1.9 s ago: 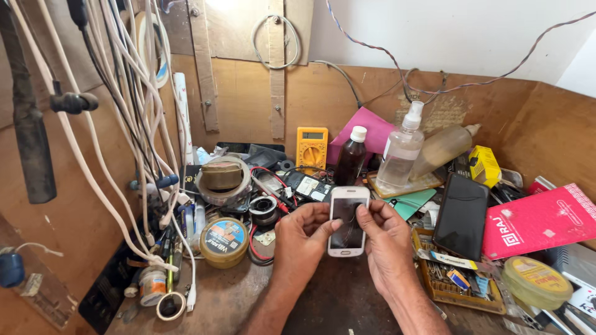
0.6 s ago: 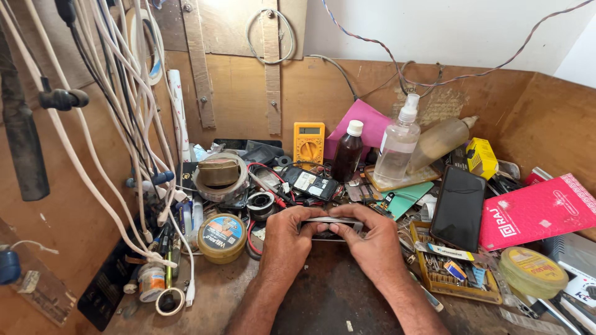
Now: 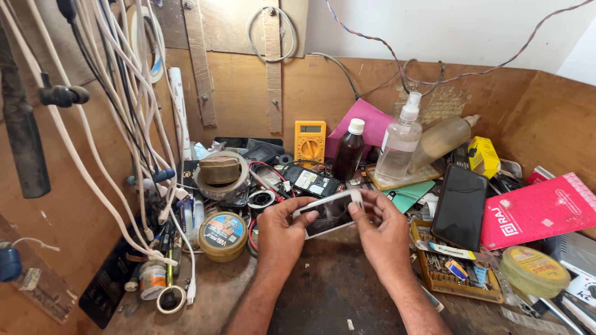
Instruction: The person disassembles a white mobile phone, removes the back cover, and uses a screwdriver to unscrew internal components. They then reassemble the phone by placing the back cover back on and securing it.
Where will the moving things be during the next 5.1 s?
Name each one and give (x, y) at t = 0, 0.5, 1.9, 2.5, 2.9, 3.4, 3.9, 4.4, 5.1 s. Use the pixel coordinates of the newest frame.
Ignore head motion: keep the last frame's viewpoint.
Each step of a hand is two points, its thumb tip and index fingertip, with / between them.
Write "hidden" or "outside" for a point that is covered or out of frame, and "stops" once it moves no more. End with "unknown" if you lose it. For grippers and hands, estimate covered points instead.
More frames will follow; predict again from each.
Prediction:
white mobile phone: (328, 214) (342, 212) (340, 214) (311, 226) (311, 230) (309, 234) (310, 234) (310, 234) (320, 239)
left hand: (314, 213)/(316, 200) (344, 237)/(333, 203) (319, 210)/(328, 206) (315, 220)/(301, 189) (315, 218)/(302, 194) (315, 221)/(305, 197) (315, 222)/(306, 197) (313, 222)/(306, 199) (325, 219)/(329, 211)
right hand: (352, 204)/(355, 191) (370, 201)/(364, 206) (369, 198)/(359, 201) (390, 203)/(383, 205) (391, 224)/(394, 221) (371, 225)/(374, 224) (353, 221)/(353, 217) (343, 220)/(348, 218) (335, 191)/(337, 195)

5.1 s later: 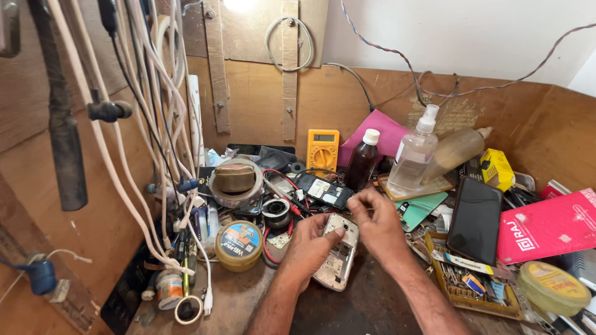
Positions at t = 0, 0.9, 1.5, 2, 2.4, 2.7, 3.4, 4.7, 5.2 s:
small blue screwdriver: (380, 231) (380, 231) (380, 231) (380, 231) (377, 226) (387, 213) (376, 207) (370, 212) (367, 216)
right hand: (352, 203)/(353, 207) (342, 215)/(343, 215) (375, 203)/(372, 201) (385, 231)/(388, 228) (382, 238)/(385, 231) (387, 220)/(394, 214) (371, 209)/(380, 187) (365, 209)/(372, 193) (364, 207)/(371, 194)

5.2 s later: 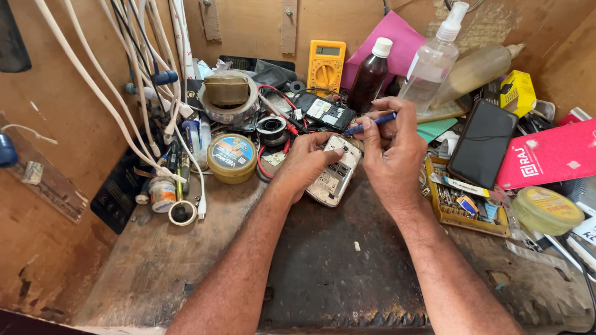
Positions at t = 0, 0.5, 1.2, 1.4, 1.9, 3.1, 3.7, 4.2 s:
small blue screwdriver: (369, 124) (367, 119) (371, 111) (373, 115) (373, 114) (370, 118) stops
left hand: (342, 153)/(345, 140) (342, 156)/(349, 146) (344, 158)/(351, 152) (344, 158)/(350, 153) stops
right hand: (367, 118)/(377, 103) (355, 124)/(371, 103) (355, 115)/(371, 101) (358, 117)/(373, 100) (355, 116)/(377, 103) (354, 121)/(373, 109) stops

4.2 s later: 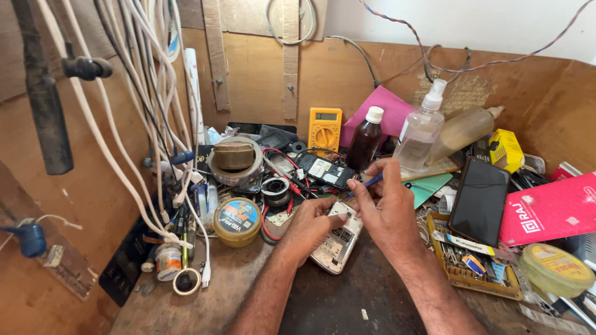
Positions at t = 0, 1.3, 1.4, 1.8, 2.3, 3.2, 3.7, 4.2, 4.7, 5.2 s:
white mobile phone: (336, 237) (339, 240) (337, 241) (336, 232) (332, 223) (333, 225) (330, 217) (328, 210) (323, 204) (324, 197)
small blue screwdriver: (367, 184) (371, 187) (370, 188) (381, 187) (433, 198) (425, 208) (375, 220) (372, 223) (371, 219) (360, 208)
left hand: (346, 218)/(348, 208) (349, 220)/(349, 209) (349, 221)/(351, 212) (343, 209)/(341, 198) (332, 199)/(327, 192) (333, 201)/(331, 196) (329, 207)/(318, 187) (327, 205)/(319, 186) (328, 208)/(309, 177) (333, 211)/(309, 173)
right hand: (353, 185)/(370, 176) (354, 188)/(371, 177) (352, 189)/(370, 180) (372, 188)/(397, 164) (423, 207)/(429, 204) (423, 225)/(435, 222) (372, 229)/(373, 222) (358, 235)/(374, 219) (363, 222)/(370, 224) (350, 210)/(357, 209)

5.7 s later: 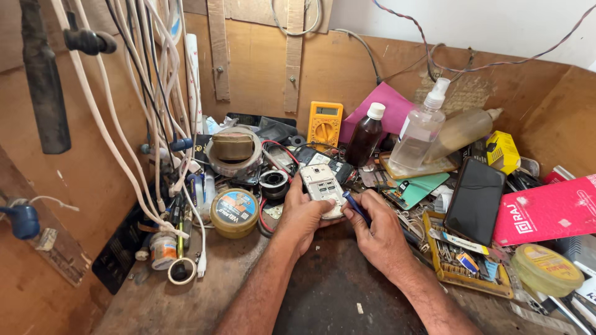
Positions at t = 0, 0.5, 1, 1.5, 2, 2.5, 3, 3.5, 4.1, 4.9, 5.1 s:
white mobile phone: (323, 193) (321, 193) (323, 193) (322, 192) (323, 195) (327, 184) (325, 190) (339, 195) (324, 178) (313, 219) (311, 228)
small blue screwdriver: (355, 206) (356, 210) (361, 206) (356, 208) (353, 211) (364, 212) (381, 211) (395, 204) (342, 243) (372, 214) (365, 217)
left hand: (333, 203)/(312, 167) (332, 204)/(315, 169) (332, 204)/(312, 168) (331, 205)/(312, 167) (332, 205)/(312, 168) (334, 193)/(325, 166) (334, 192)/(332, 183) (341, 199)/(334, 185) (324, 181)/(316, 170) (320, 211)/(317, 177) (315, 213)/(312, 189)
right hand: (347, 211)/(352, 208) (347, 213)/(352, 209) (349, 210)/(350, 207) (346, 210)/(352, 208) (344, 216)/(349, 208) (358, 218)/(366, 213) (365, 205)/(376, 218) (371, 197)/(372, 198) (321, 258)/(330, 242) (372, 224)/(377, 212) (363, 222)/(363, 210)

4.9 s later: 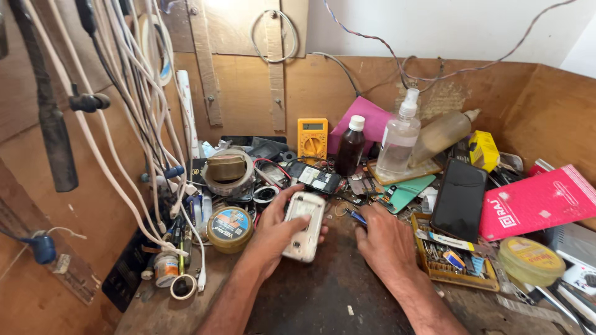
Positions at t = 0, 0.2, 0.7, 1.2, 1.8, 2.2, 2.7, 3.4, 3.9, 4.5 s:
white mobile phone: (303, 227) (301, 236) (304, 239) (305, 240) (308, 242) stops
small blue screwdriver: (359, 218) (352, 221) (336, 223) (336, 224) (347, 210) (329, 189) (325, 196) (330, 198) (336, 194) (347, 184)
left hand: (308, 219)/(303, 188) (304, 221)/(301, 199) (304, 216)/(303, 201) (308, 217)/(310, 209) (307, 213)/(311, 213) stops
right hand: (359, 227)/(363, 216) (350, 226)/(349, 215) (328, 231)/(336, 221) (332, 232)/(331, 218) (340, 219)/(349, 218) (317, 193)/(322, 199) (311, 203)/(314, 205) (312, 204)/(313, 205) (319, 195)/(321, 200) (343, 184)/(350, 177)

